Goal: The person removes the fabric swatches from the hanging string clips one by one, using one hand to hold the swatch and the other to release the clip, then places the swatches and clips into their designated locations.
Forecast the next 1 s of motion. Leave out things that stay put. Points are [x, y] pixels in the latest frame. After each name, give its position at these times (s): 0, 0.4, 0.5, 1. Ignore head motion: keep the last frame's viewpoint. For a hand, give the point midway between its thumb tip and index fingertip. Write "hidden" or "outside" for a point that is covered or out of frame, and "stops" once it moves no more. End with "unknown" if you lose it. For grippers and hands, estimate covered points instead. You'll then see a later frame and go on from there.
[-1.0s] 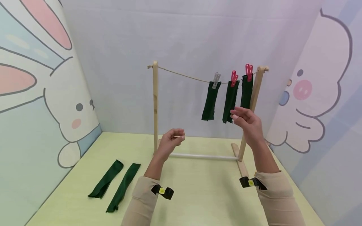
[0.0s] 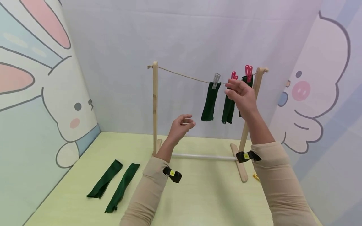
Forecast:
left hand: [194, 120] [200, 115] [201, 114] unknown
right hand: [228, 83] [224, 77] [222, 76] unknown

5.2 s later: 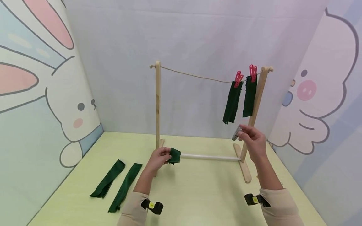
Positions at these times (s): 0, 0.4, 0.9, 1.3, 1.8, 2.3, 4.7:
dark green fabric swatch: [175, 156] [172, 157] [170, 164] [169, 170] [166, 175] [166, 179] [163, 187]
gray clothespin: [237, 132] [240, 141] [246, 147] [250, 153] [255, 159] [264, 165] [275, 190]
left hand: [171, 155] [169, 157] [166, 166] [166, 173] [164, 182] [162, 187] [155, 184]
right hand: [241, 130] [245, 139] [251, 145] [254, 150] [261, 157] [273, 164] [283, 194]

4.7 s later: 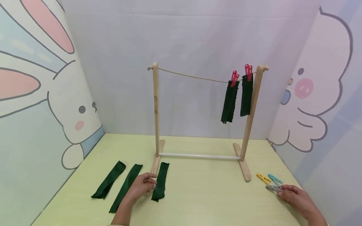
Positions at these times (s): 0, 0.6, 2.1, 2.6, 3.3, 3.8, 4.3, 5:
gray clothespin: [274, 188] [271, 187] [267, 188] stops
left hand: [155, 184] [161, 177] [181, 168] [184, 165] [186, 159] [192, 156] [198, 150] [204, 143]
right hand: [282, 193] [280, 193] [279, 190] [279, 178] [273, 167] [268, 161] [267, 149] [262, 132]

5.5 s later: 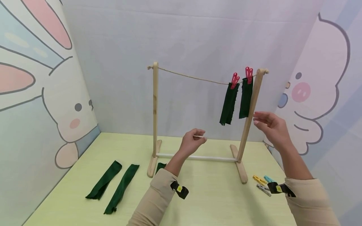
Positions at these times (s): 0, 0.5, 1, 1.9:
left hand: [207, 136] [212, 130] [216, 123] unknown
right hand: [257, 117] [256, 102] [255, 88] unknown

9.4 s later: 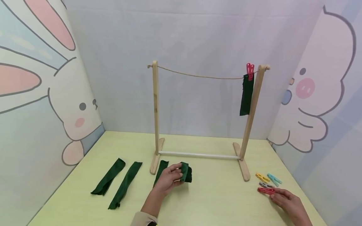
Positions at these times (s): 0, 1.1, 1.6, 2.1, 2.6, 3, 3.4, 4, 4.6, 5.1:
dark green fabric swatch: [186, 173] [189, 175] [180, 179] [179, 184] stops
left hand: [181, 172] [186, 177] [177, 189] [174, 187] [181, 174] [186, 166] [191, 158] [200, 147] [207, 140] [216, 134]
right hand: [273, 196] [272, 195] [271, 197] [274, 195] [275, 179] [274, 162] [273, 146] [273, 124] [272, 108] [271, 94]

